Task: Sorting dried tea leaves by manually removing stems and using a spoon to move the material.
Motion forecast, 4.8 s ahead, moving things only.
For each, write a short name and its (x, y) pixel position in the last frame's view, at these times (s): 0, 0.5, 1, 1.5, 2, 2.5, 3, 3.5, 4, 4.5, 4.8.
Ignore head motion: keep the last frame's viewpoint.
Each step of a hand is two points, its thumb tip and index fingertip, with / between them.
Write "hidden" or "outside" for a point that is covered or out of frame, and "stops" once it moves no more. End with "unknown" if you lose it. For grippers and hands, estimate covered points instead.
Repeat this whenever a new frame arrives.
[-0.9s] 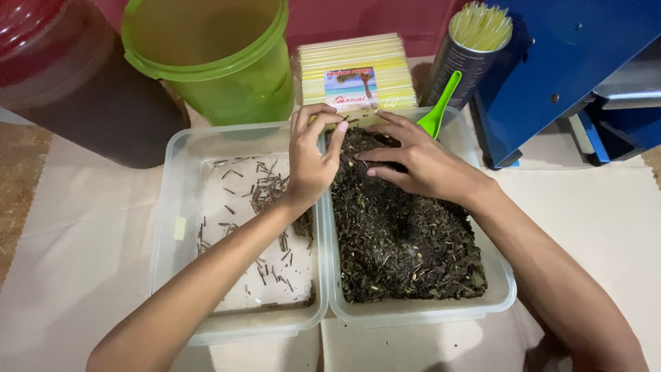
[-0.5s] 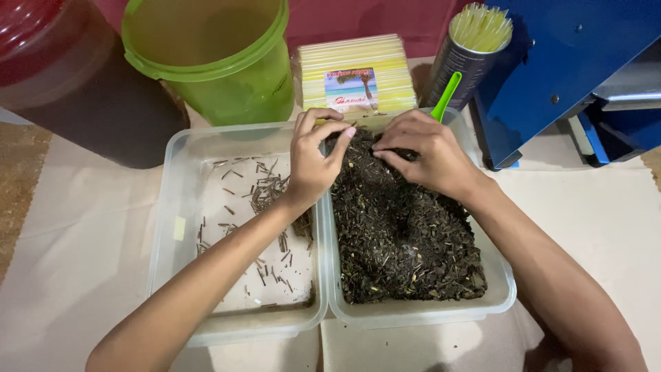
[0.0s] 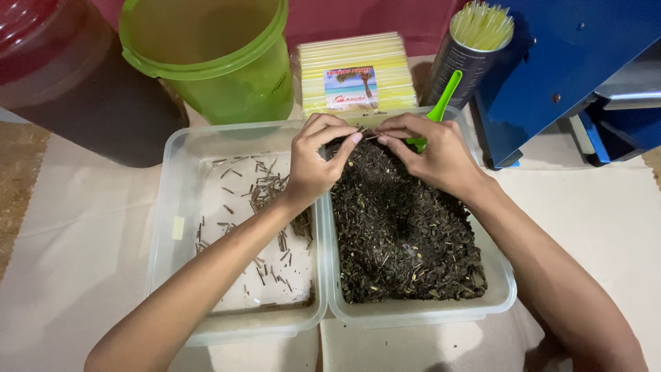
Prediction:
thin dried tea stem with leaf: (373, 135) (370, 140) (372, 138) (369, 141) (372, 148) stops
left hand: (358, 136)/(360, 134) (363, 138)/(366, 133) (364, 139)/(368, 134) (364, 144)/(362, 145) (370, 152)/(372, 135) (367, 149)/(367, 146) (367, 152)/(365, 149) (368, 153)/(364, 150) (366, 154)/(366, 152) (366, 152)/(368, 148) (366, 152)/(373, 148)
right hand: (381, 141)/(373, 132) (378, 144)/(377, 142) (379, 141)/(381, 144) (379, 151)/(369, 135) (379, 153)/(373, 150) (380, 152)/(371, 144) (378, 152)/(370, 146) (379, 154)/(375, 150) stops

